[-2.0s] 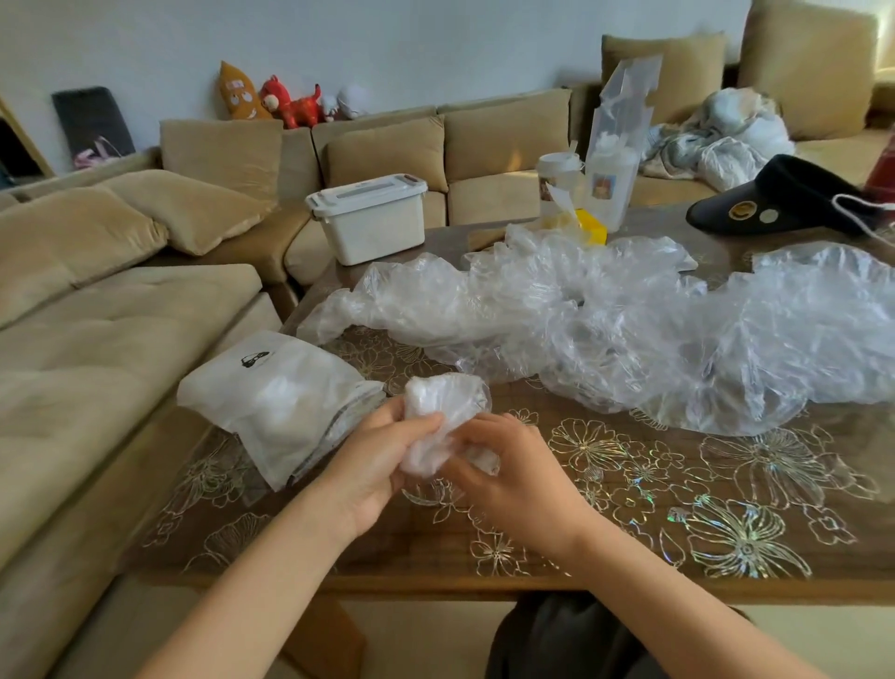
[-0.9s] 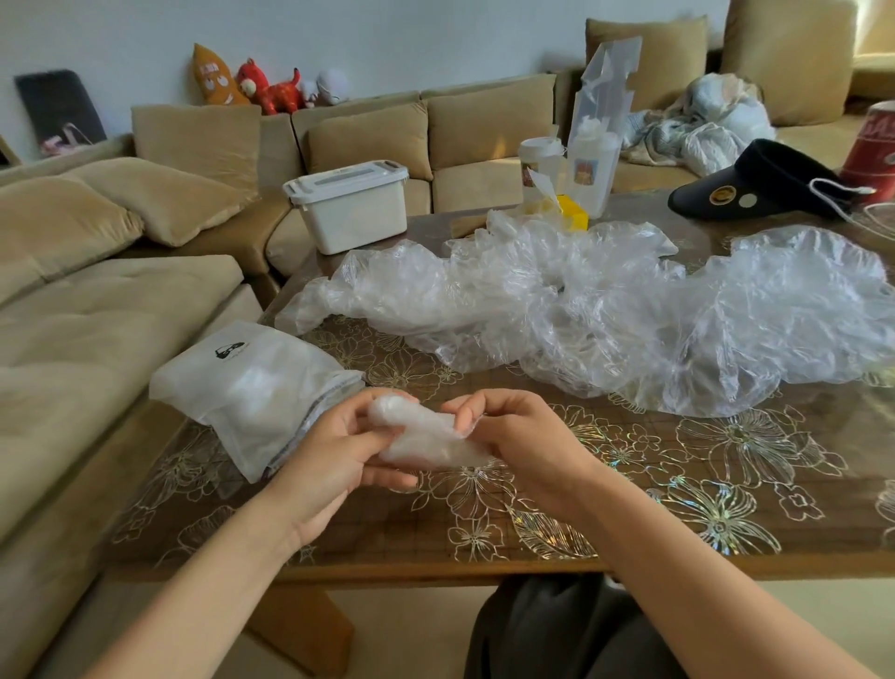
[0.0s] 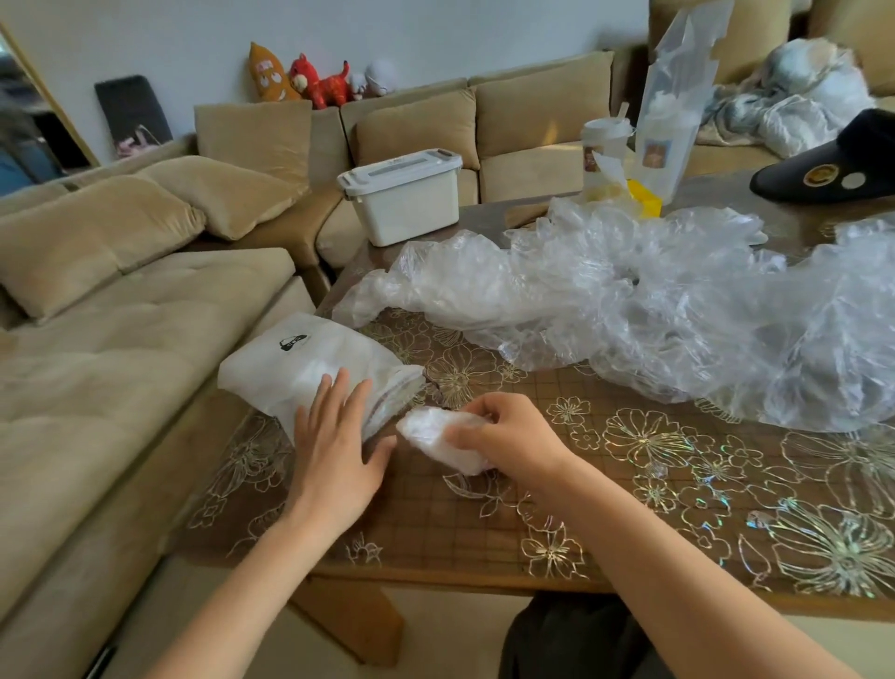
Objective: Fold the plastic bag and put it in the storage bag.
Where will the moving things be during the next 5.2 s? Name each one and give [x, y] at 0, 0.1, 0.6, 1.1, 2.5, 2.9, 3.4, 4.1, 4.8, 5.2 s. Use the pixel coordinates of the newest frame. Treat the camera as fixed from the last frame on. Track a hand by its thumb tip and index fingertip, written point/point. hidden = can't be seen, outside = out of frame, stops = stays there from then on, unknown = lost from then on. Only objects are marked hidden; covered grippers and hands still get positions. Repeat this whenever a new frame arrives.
white drawstring storage bag: [316, 372] [314, 370] [342, 374] [379, 391] [391, 384] stops
clear elastic plastic bag: [442, 438] [446, 438] [395, 411] [441, 430] hidden hidden hidden hidden hidden hidden
clear elastic plastic bag: hidden hidden hidden hidden [566, 407] [554, 451] [556, 461] [537, 449] [546, 461] [535, 453]
clear elastic plastic bag: hidden hidden hidden hidden hidden [640, 360] [640, 358] [704, 364] stops
clear elastic plastic bag: hidden hidden hidden hidden [838, 400] [847, 391] outside stops
left hand: [387, 429]/[360, 371] [371, 417]/[352, 362] [365, 374]/[379, 330] [415, 402]/[420, 348] [536, 404]/[540, 404] [487, 438]/[504, 427] [584, 489]/[541, 406] [517, 531]/[524, 513] [491, 456]/[491, 458] [476, 433]/[454, 428]
right hand: [444, 432]/[449, 428] [451, 432]/[455, 429] [411, 411]/[408, 390] [462, 400]/[471, 402] [602, 412]/[579, 371] [675, 362]/[715, 335] [644, 397]/[618, 373] [571, 555]/[552, 463] [600, 466]/[647, 481] [586, 408]/[622, 441]

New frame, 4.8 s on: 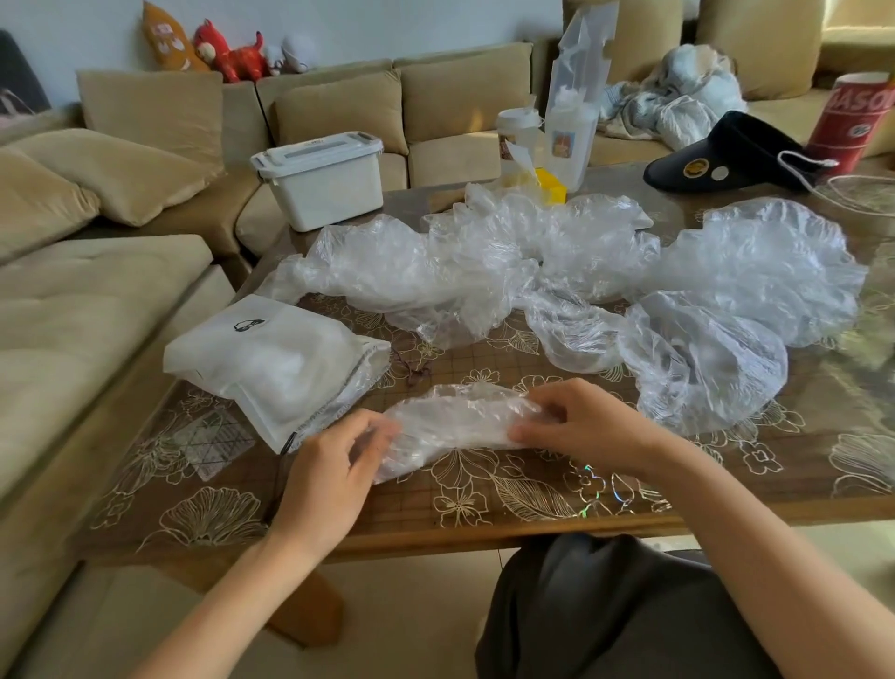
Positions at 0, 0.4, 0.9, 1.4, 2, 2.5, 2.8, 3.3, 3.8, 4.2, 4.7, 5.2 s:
clear elastic plastic bag: [454, 426] [449, 422] [444, 434] [464, 463] [443, 469] [425, 428] [417, 394] [437, 406] [450, 414] [406, 431] [368, 445] [403, 412]
left hand: [402, 425]/[405, 427] [394, 408]/[374, 405] [392, 388]/[373, 389] [435, 351]/[447, 372] [407, 369]/[449, 396] [427, 404]/[445, 400] [413, 405]/[419, 387] [445, 414]/[450, 387] [433, 422]/[472, 399] [391, 423]/[395, 402] [338, 438]/[341, 423] [303, 385]/[301, 344]
right hand: [503, 426]/[541, 435] [493, 377]/[525, 404] [484, 318]/[467, 304] [448, 403]/[442, 405] [490, 412]/[447, 414] [490, 452]/[421, 355] [432, 429]/[444, 452] [432, 429]/[454, 400] [485, 424]/[479, 434] [441, 431]/[401, 439] [370, 426]/[382, 432] [423, 398]/[413, 376]

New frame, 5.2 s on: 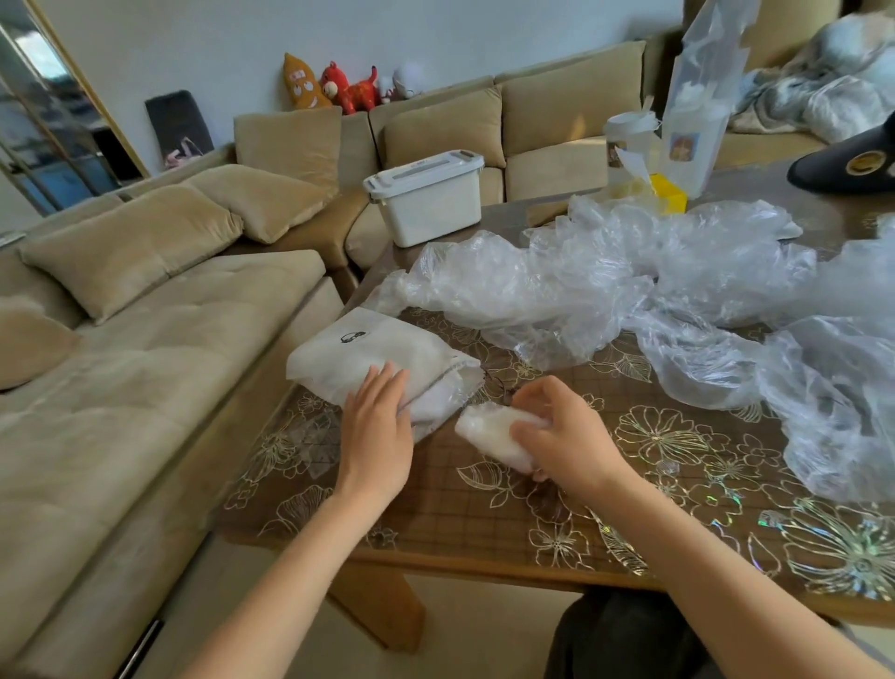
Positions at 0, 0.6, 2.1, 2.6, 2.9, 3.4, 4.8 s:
white drawstring storage bag: [383, 367] [385, 386] [388, 364] stops
clear elastic plastic bag: [499, 434] [410, 434] hidden hidden hidden hidden hidden
clear elastic plastic bag: [699, 360] [699, 360] [700, 348] [527, 423] [530, 444] [552, 458] [538, 450]
left hand: [402, 398]/[403, 358] [373, 397]/[388, 348] [460, 396]/[453, 369] [510, 401]/[530, 402] [490, 404]/[512, 395] [548, 453]/[535, 414] [566, 471]/[548, 391]
right hand: [520, 422]/[510, 398] [418, 446]/[407, 449] [669, 408]/[678, 362] [531, 522]/[488, 506] [608, 378]/[585, 389] [587, 401]/[596, 415] [578, 470]/[589, 386]

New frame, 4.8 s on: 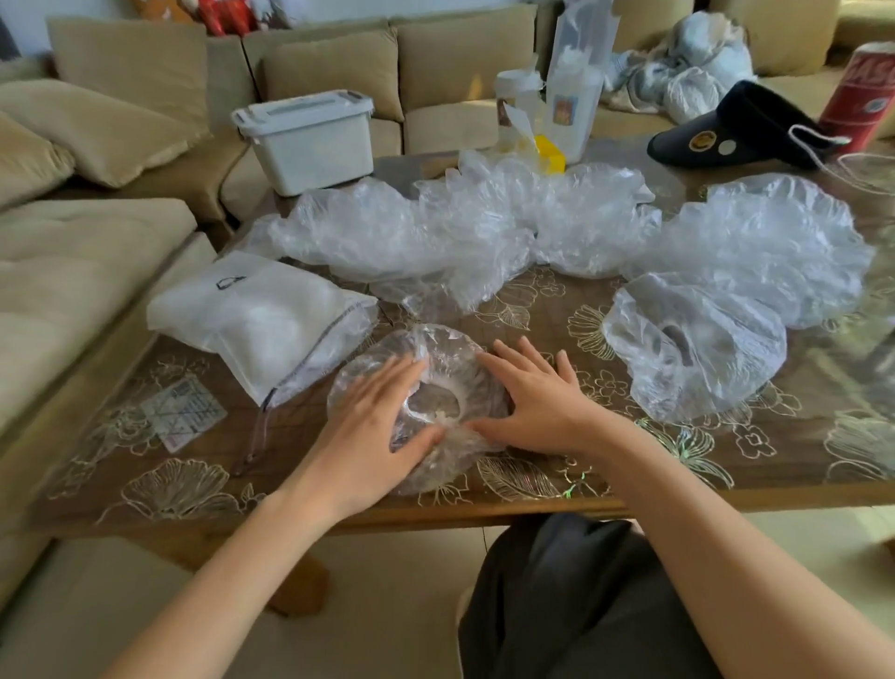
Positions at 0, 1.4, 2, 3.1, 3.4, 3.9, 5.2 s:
clear elastic plastic bag: [422, 403] [406, 405] [418, 409] [434, 421] [434, 414] [428, 412] [427, 409]
left hand: [446, 419]/[430, 343] [425, 495]/[424, 466] [394, 468]/[392, 437] [369, 374]/[351, 399] [379, 376]/[349, 399] [389, 421]/[393, 386] [402, 385]/[381, 357]
right hand: [460, 418]/[472, 338] [449, 438]/[436, 425] [449, 440]/[465, 444] [476, 350]/[500, 376] [492, 354]/[503, 368] [456, 392]/[440, 380] [416, 443]/[436, 361]

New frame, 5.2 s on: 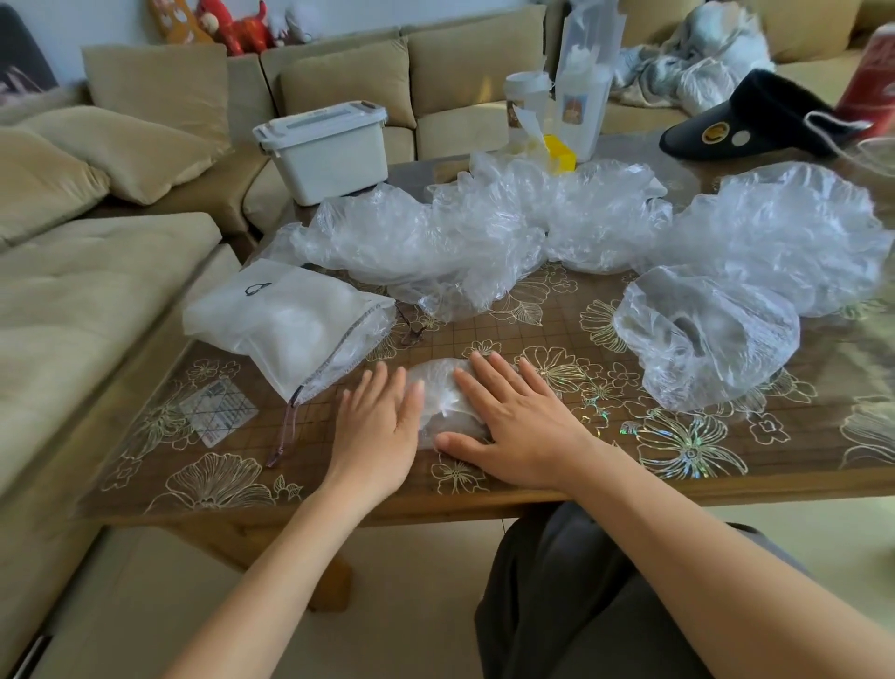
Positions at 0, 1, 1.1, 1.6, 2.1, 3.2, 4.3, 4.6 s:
clear elastic plastic bag: [445, 400] [491, 409] [486, 383] [472, 375] [457, 379] [411, 381] [442, 376] [441, 383]
left hand: [421, 377]/[400, 353] [454, 263]/[444, 265] [467, 318]/[461, 314] [456, 343]/[464, 342] [465, 388]/[470, 389] [429, 366]/[445, 358] [436, 387]/[455, 357] [416, 381]/[449, 373]
right hand: [435, 432]/[452, 355] [462, 372]/[458, 361] [474, 354]/[468, 345] [502, 341]/[478, 338] [503, 366]/[470, 322] [422, 420]/[408, 421] [452, 389]/[445, 360] [469, 392]/[471, 397]

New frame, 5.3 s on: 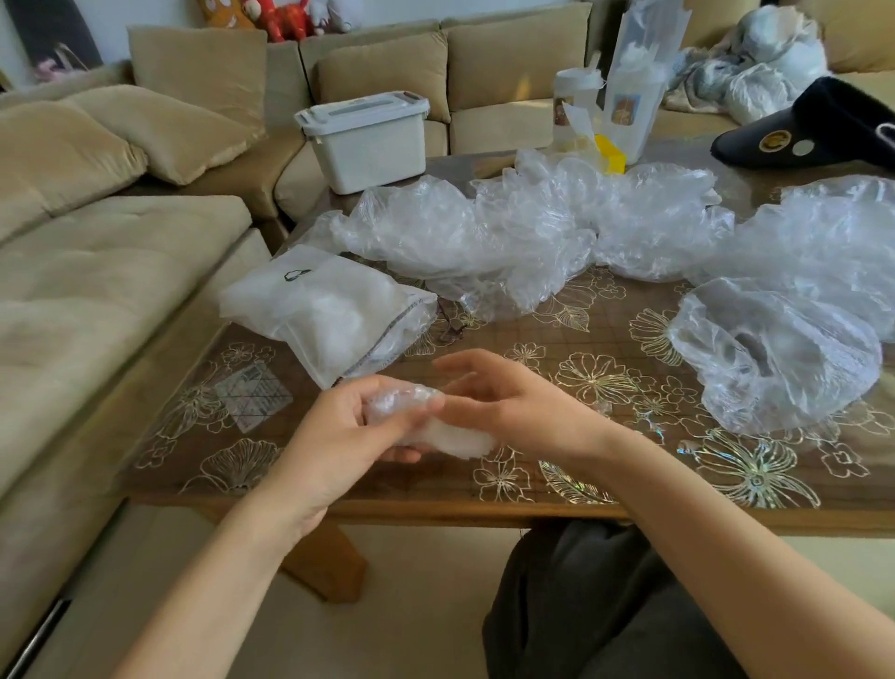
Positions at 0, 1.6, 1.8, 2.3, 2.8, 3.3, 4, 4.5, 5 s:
white drawstring storage bag: [329, 309] [341, 337] [341, 347] [348, 359] [347, 345] [321, 327] [345, 338] stops
clear elastic plastic bag: [775, 353] [775, 353] [775, 353] [775, 353] [775, 353] [775, 353] [697, 327] [582, 358] [592, 399]
left hand: [427, 407]/[434, 393] [381, 402]/[387, 345] [376, 405]/[382, 364] [252, 333]/[228, 319] [236, 323]/[239, 319] [426, 269]/[437, 257] [603, 330]/[609, 337] [516, 310]/[531, 324] [504, 349]/[498, 380]
right hand: [426, 404]/[422, 371] [366, 363]/[380, 366] [343, 475]/[329, 436] [364, 463]/[378, 430] [354, 396]/[374, 421] [432, 374]/[441, 364] [667, 339]/[651, 343] [654, 311]/[620, 321] [648, 364]/[647, 380]

